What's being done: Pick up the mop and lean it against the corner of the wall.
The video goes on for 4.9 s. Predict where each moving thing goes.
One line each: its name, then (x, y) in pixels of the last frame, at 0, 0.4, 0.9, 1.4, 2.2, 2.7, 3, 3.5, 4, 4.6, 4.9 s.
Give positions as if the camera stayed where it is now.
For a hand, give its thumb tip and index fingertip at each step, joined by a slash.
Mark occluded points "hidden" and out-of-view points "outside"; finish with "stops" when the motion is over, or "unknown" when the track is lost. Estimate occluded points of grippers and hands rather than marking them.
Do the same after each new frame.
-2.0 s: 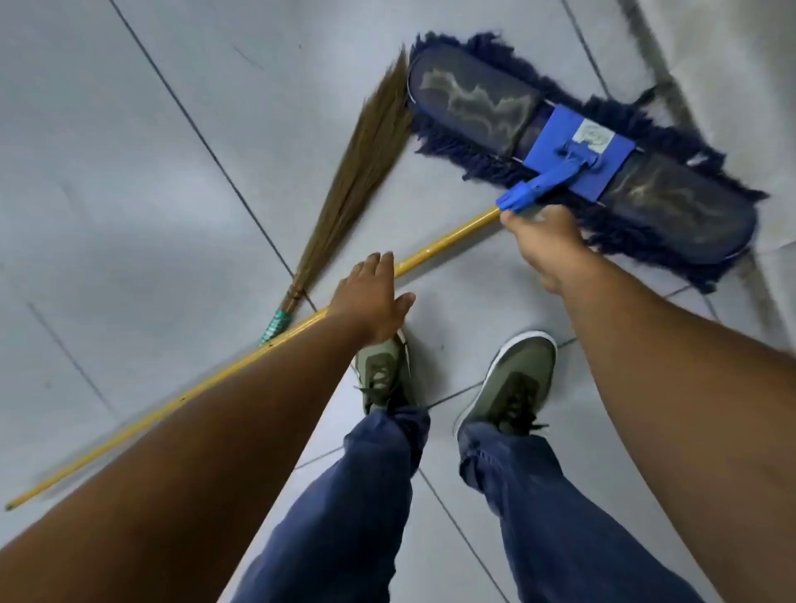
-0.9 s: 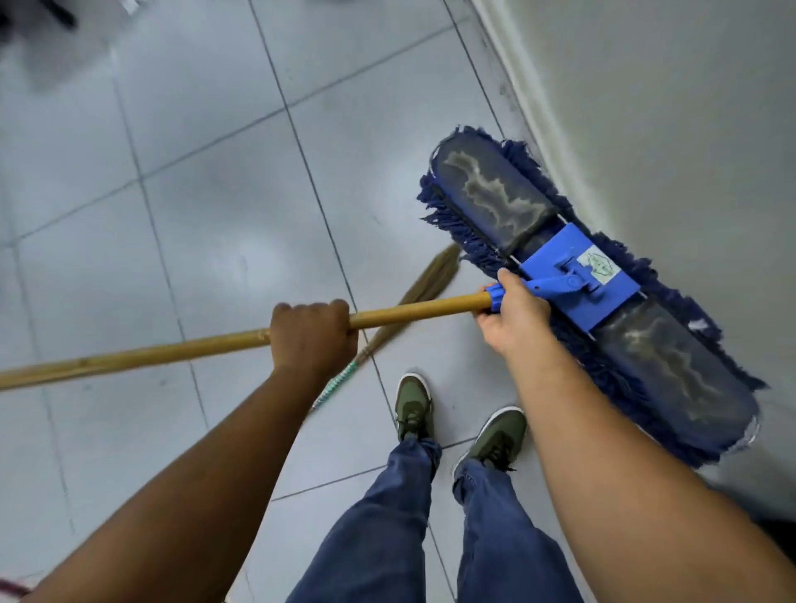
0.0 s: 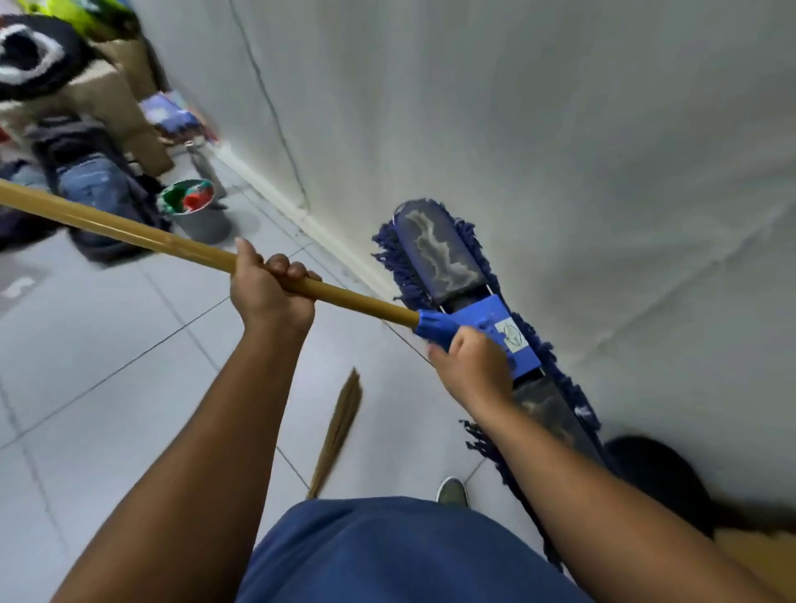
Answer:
blue dust mop with yellow handle: (466, 336) (589, 461) outside outside outside outside outside outside outside outside outside
left hand: (248, 238)/(265, 257) (379, 248)/(383, 274) outside unknown
right hand: (427, 346)/(450, 357) (508, 415)/(520, 407) outside unknown

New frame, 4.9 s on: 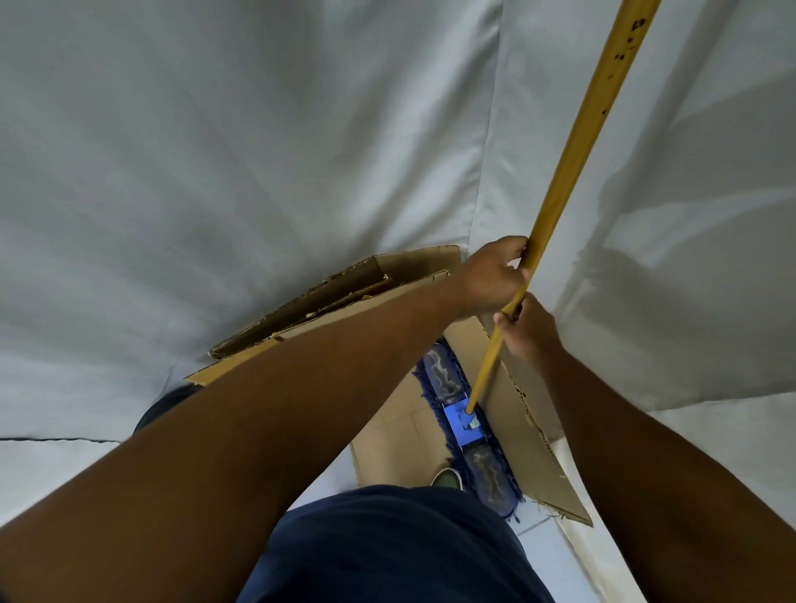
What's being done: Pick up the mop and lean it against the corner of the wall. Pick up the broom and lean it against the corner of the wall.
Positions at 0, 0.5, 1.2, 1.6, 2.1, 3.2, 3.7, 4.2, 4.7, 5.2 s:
blue dust mop with yellow handle: (468, 414) (451, 411) stops
left hand: (520, 273)/(523, 246) (507, 273)/(498, 233) (173, 397)/(130, 364) outside outside outside outside outside outside outside
right hand: (498, 312)/(510, 310) (503, 304)/(551, 268) (280, 345)/(275, 283) outside outside outside outside outside outside outside

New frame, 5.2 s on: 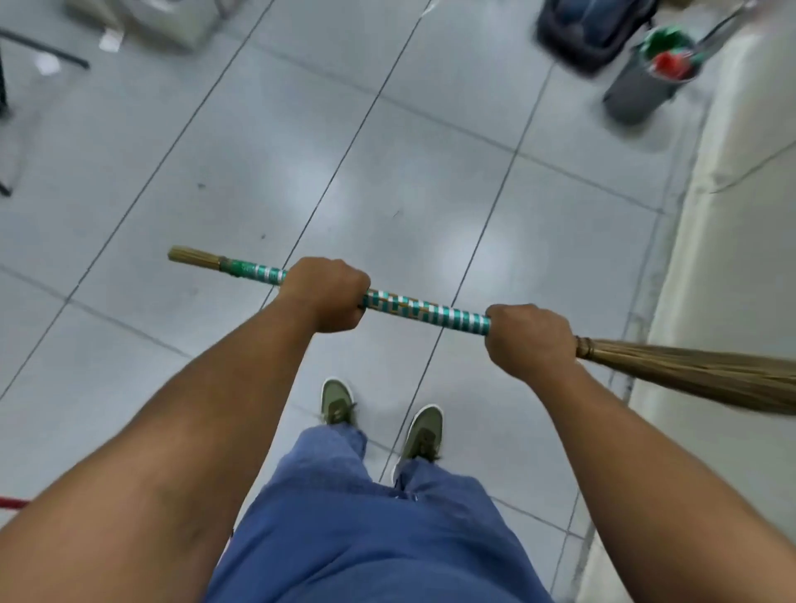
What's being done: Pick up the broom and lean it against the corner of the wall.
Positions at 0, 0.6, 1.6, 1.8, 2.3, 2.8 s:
straw broom with green striped handle: (488, 326) (695, 582) outside outside outside outside
left hand: (364, 299)/(354, 296) (653, 433)/(637, 410) unknown
right hand: (505, 332)/(500, 333) outside unknown

